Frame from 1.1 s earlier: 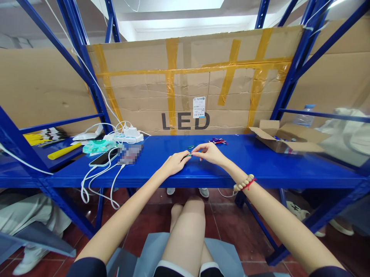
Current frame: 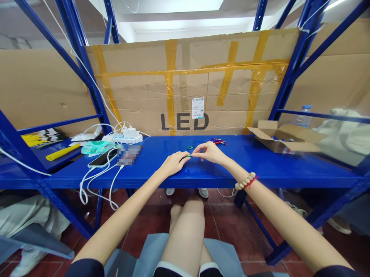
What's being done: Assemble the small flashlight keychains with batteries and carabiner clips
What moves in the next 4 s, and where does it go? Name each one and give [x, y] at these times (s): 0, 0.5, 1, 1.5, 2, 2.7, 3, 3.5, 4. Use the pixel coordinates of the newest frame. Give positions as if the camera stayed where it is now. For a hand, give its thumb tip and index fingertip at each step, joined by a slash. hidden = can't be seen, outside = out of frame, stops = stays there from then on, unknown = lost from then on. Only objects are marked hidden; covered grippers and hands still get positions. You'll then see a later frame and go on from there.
right hand: [191, 156]/[193, 156] [191, 156]/[193, 156] [191, 158]/[194, 162] [187, 157]/[192, 164] [189, 157]/[193, 162] [194, 159]/[196, 160] [193, 164]/[195, 164] [194, 163]/[195, 166] [189, 155]/[195, 165]

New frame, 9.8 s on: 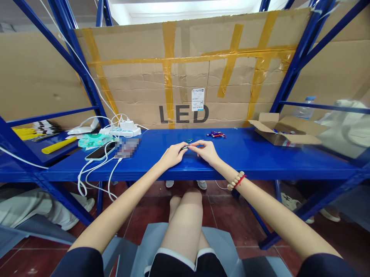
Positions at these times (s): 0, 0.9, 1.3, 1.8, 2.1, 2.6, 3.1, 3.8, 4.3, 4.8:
left hand: [187, 149]/[191, 147] [187, 149]/[190, 147] [187, 149]/[190, 147] [186, 151]/[188, 151] [185, 153]/[187, 153] [184, 154]/[187, 154] [186, 151]/[190, 150] stops

